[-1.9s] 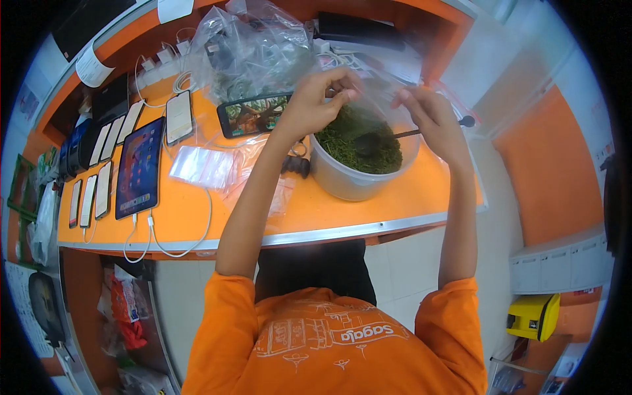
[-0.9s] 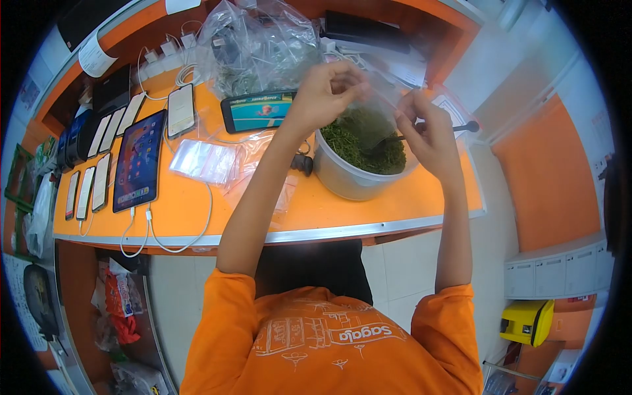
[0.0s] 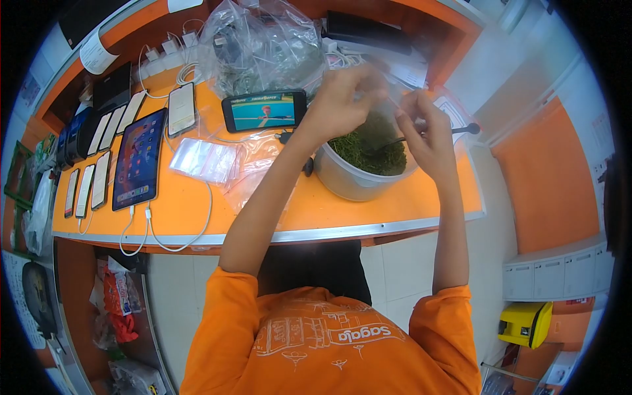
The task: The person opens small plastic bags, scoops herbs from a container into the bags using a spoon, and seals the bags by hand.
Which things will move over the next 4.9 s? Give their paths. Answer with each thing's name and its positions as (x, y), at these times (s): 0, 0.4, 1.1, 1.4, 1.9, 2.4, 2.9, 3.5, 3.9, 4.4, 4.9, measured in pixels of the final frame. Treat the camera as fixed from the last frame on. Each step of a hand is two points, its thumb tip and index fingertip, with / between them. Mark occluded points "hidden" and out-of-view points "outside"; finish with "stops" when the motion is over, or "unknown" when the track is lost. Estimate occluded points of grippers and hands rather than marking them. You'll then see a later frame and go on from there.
small clear zip bag: (380, 120) (381, 127) (379, 126) (379, 129) (381, 119) (372, 90) hidden hidden hidden hidden hidden
small clear zip bag: hidden hidden hidden hidden hidden hidden hidden (258, 176) (259, 177) (257, 203) (246, 215)
left hand: (382, 94)/(379, 87) (391, 105)/(387, 98) (385, 100)/(381, 94) (389, 107)/(385, 101) (383, 104)/(382, 95) (383, 47)/(381, 42) (356, 116)/(380, 97) (243, 178)/(249, 168) (245, 176)/(247, 168) (247, 203)/(243, 198) (255, 246)/(239, 215)
right hand: (400, 114)/(406, 113) (398, 114)/(405, 115) (403, 113)/(406, 115) (401, 112)/(402, 114) (403, 121)/(406, 125) (393, 132)/(396, 136) (391, 135)/(381, 119) (379, 131)/(369, 112) (352, 179)/(349, 169) (265, 204)/(267, 200) (240, 226)/(257, 228)

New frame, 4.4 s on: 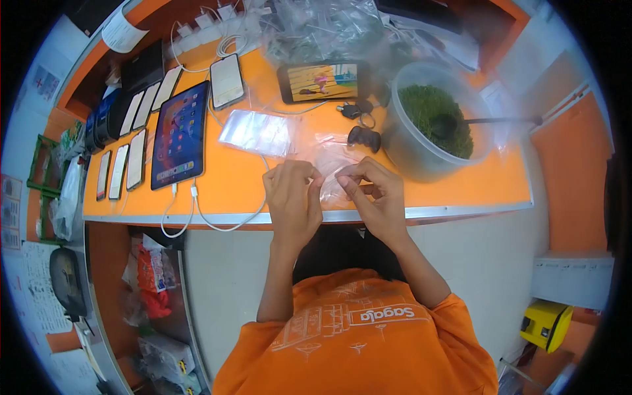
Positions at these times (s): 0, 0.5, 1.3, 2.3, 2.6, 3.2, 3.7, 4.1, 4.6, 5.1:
black long-handled spoon: (486, 120) (486, 120) (486, 120) (486, 120) (486, 120) (486, 120) (486, 120) (489, 122) (485, 143) (485, 125)
small clear zip bag: (330, 180) (317, 193) (312, 206) (318, 197) (320, 195) (349, 190) (376, 191) (389, 178) (377, 158) (369, 149)
left hand: (318, 180)/(314, 175) (323, 227)/(309, 193) (312, 220)/(306, 222) (286, 205)/(285, 213) (316, 182)/(302, 185) (338, 191)/(338, 191) (400, 192)/(378, 162) (408, 177)/(390, 146) (403, 154)/(381, 131) (386, 141)/(373, 120)
right hand: (340, 182)/(341, 177) (313, 206)/(330, 208) (309, 223)/(325, 223) (333, 221)/(343, 220) (334, 226)/(343, 223) (366, 182)/(381, 173) (452, 203)/(478, 176) (516, 109)/(508, 110) (513, 126)/(499, 130) (522, 112)/(502, 117)

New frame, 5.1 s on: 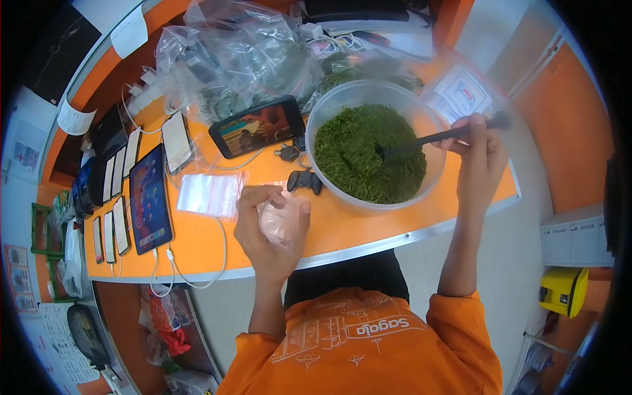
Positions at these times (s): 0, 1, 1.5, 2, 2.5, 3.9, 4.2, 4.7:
black long-handled spoon: (436, 137) (503, 109) (497, 118) (484, 114) (458, 139) (418, 151) stops
small clear zip bag: (278, 222) (378, 103) (373, 122) (366, 128) (363, 119) (386, 128) (385, 121) (394, 136)
left hand: (301, 204)/(277, 191) (397, 130)/(386, 86) (409, 135)/(405, 96) (385, 113)/(402, 83) (377, 129)/(400, 98) (384, 161)/(407, 125) (370, 144)/(396, 122) (396, 144)/(409, 101)
right hand: (478, 117)/(453, 128) (541, 117)/(521, 109) (546, 146)/(519, 122) (537, 117)/(513, 113) (506, 115)/(525, 107) (397, 114)/(399, 96) (421, 123)/(417, 118) (439, 118)/(434, 102)

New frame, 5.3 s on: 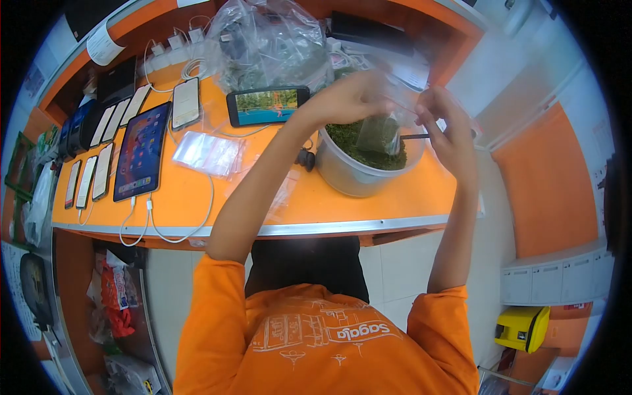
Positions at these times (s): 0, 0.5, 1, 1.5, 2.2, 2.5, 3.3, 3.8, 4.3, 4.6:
small clear zip bag: (384, 126) (375, 111) (371, 112) (374, 111) (379, 115) (378, 121) (376, 114) hidden hidden hidden
left hand: (390, 108)/(387, 91) (374, 88)/(365, 79) (373, 89)/(367, 85) (384, 91)/(377, 84) (386, 98)/(382, 88) (390, 103)/(389, 97) (379, 89)/(375, 80) (374, 65)/(368, 38) (253, 182)/(247, 170) (249, 180)/(242, 171)
right hand: (419, 106)/(425, 106) (396, 125)/(395, 115) (403, 112)/(408, 110) (403, 110)/(409, 111) (399, 110)/(404, 111) (397, 108)/(403, 110) (403, 120)/(408, 124) (402, 135)/(397, 128) (388, 131)/(382, 104) (382, 141)/(387, 110)

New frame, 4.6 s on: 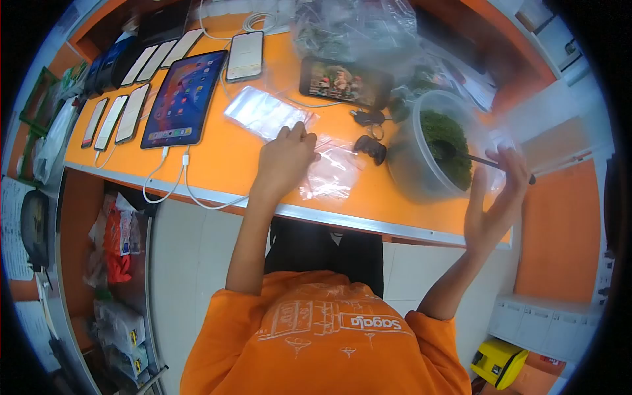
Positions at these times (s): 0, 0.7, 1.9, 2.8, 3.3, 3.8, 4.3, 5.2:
black long-handled spoon: (482, 161) (482, 161) (482, 161) (482, 161) (482, 161) (482, 161) (482, 161) (485, 178)
small clear zip bag: (324, 162) (319, 170) (305, 220) (267, 216) (297, 199) (326, 214) (349, 221) (369, 179)
left hand: (313, 157)/(307, 146) (301, 155)/(296, 158) (308, 229)/(305, 218) (243, 211)/(239, 211) (292, 206)/(285, 225) (332, 237)/(322, 236) (373, 224)/(365, 197) (384, 174)/(381, 152)
right hand: (481, 169)/(499, 146) (329, 212)/(322, 193) (302, 241)/(316, 237) (285, 244)/(296, 246) (308, 227)/(323, 239) (339, 208)/(358, 196) (451, 245)/(496, 224) (506, 180)/(494, 174)

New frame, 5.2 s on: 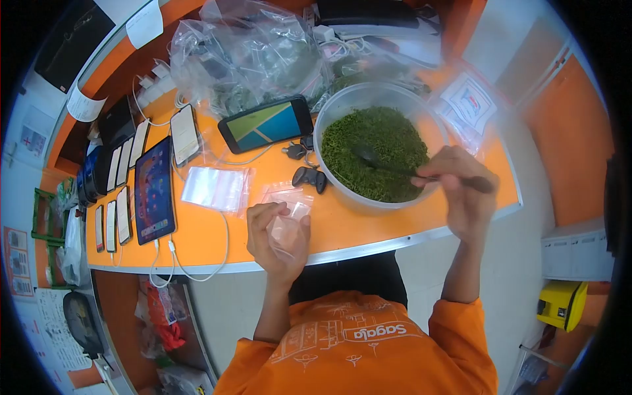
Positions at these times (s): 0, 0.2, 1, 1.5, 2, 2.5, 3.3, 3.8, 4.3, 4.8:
black long-handled spoon: (420, 175) (427, 159) (468, 123) (495, 100) (493, 153) (476, 173) (447, 157) (500, 122) (495, 133) (492, 131)
small clear zip bag: (284, 233) (280, 228) (362, 108) (398, 106) (390, 109) (376, 122) (363, 116) (366, 116) (375, 124) (376, 127)
left hand: (306, 217)/(281, 205) (299, 209)/(274, 196) (383, 110)/(376, 73) (408, 119)/(383, 77) (407, 119)/(385, 83) (405, 125)/(397, 93) (392, 115)/(382, 83) (385, 121)/(379, 90) (401, 135)/(395, 99) (402, 140)/(400, 103)
right hand: (438, 173)/(427, 168) (460, 140)/(431, 153) (520, 115)/(500, 120) (559, 115)/(525, 106) (508, 187)/(503, 157) (475, 246)/(484, 183) (490, 137)/(457, 150) (569, 139)/(536, 130) (553, 185)/(519, 137) (553, 181)/(518, 138)

